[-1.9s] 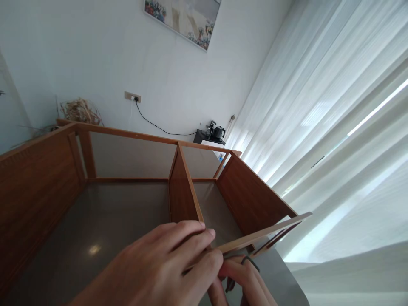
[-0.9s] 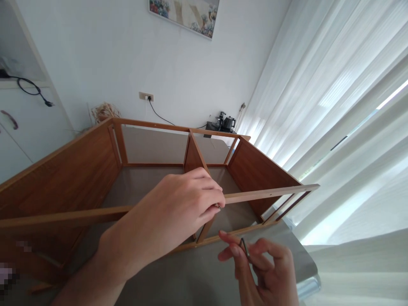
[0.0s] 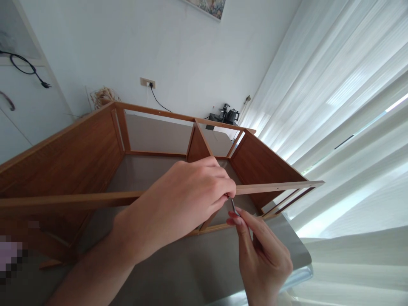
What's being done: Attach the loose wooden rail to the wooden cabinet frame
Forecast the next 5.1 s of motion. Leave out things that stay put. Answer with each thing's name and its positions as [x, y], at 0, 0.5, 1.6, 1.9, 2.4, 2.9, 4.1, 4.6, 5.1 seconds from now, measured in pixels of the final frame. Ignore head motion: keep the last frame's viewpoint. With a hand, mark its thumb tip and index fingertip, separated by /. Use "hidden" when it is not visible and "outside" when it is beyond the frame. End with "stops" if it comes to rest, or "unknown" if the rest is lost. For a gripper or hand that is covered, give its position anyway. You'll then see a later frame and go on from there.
small metal hex key: [234, 207] [234, 205] [234, 208] [232, 208] [231, 210] [245, 222] [244, 212] [262, 210] [251, 225]
left hand: [226, 196]/[231, 198] [225, 194]/[228, 201] [222, 199]/[215, 207] [221, 206]/[214, 218] [221, 205]/[210, 221] [210, 191]/[213, 209] [213, 192]/[214, 209] [214, 190]/[215, 207] [215, 191]/[217, 210]
right hand: [234, 218]/[233, 212] [241, 214]/[236, 207] [228, 215]/[227, 218] [221, 212]/[214, 223] [220, 215]/[210, 234] [242, 224]/[233, 219] [253, 210]/[239, 205] [256, 217]/[247, 209] [255, 208]/[247, 214]

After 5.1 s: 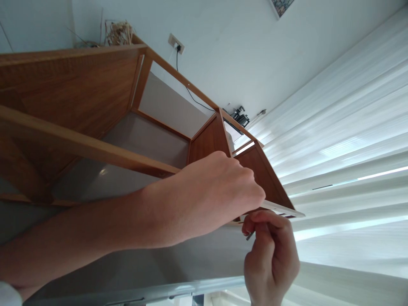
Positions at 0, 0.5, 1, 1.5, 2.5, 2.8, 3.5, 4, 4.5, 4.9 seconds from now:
small metal hex key: [251, 235] [253, 220] [256, 222] [258, 222] hidden hidden hidden [238, 226] [246, 230] [247, 221]
left hand: [231, 192]/[231, 212] [230, 192]/[234, 207] [222, 187]/[229, 207] [218, 187]/[229, 204] [214, 189]/[224, 207] [219, 187]/[228, 209] [228, 192]/[234, 206] [224, 192]/[227, 208] [223, 190]/[226, 207] [227, 193]/[229, 208]
right hand: [259, 221]/[251, 223] [241, 202]/[239, 210] [243, 203]/[239, 211] [242, 203]/[242, 215] [215, 217]/[220, 220] [197, 217]/[192, 221] [240, 231]/[239, 214] [242, 224]/[240, 222] [253, 228]/[245, 223] [250, 228]/[249, 223]

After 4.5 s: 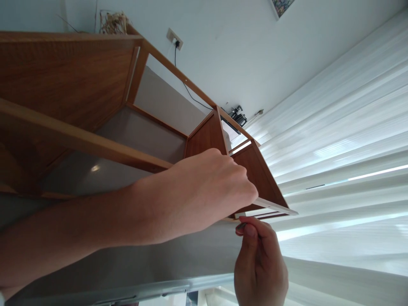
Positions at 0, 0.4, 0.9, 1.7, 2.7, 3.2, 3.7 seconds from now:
small metal hex key: [240, 227] [242, 219] [234, 216] [238, 212] [231, 206] [235, 211] [236, 211]
left hand: [218, 188]/[221, 205] [222, 190]/[224, 206] [215, 185]/[220, 204] [218, 185]/[221, 203] [225, 193]/[221, 203] [225, 190]/[220, 205] [215, 185]/[219, 205]
right hand: [247, 225]/[240, 220] [244, 226]/[244, 220] [237, 221]/[235, 215] [238, 220]/[239, 213] [228, 211]/[217, 214] [228, 222]/[224, 219] [236, 221]/[233, 213]

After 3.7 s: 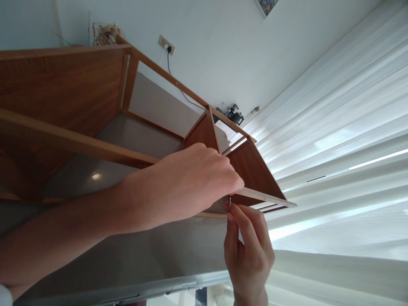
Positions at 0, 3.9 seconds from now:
right hand: [231, 213]/[226, 204] [241, 214]/[229, 198]

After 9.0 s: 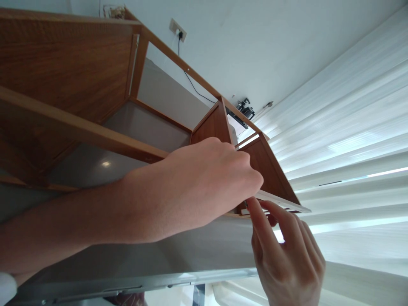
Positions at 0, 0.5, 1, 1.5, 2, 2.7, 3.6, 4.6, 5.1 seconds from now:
right hand: [263, 218]/[248, 202] [244, 215]/[245, 204] [255, 218]/[246, 202] [259, 219]/[247, 202] [260, 217]/[249, 202] [260, 214]/[249, 200] [244, 214]/[246, 202] [258, 215]/[249, 200] [258, 213]/[249, 200]

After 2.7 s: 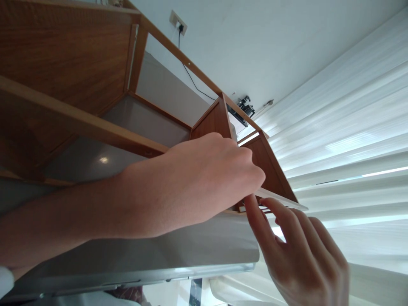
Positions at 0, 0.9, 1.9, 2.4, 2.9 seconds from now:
right hand: [259, 212]/[249, 198] [244, 212]/[246, 200] [257, 213]/[248, 198] [258, 211]/[249, 197] [240, 210]/[241, 202]

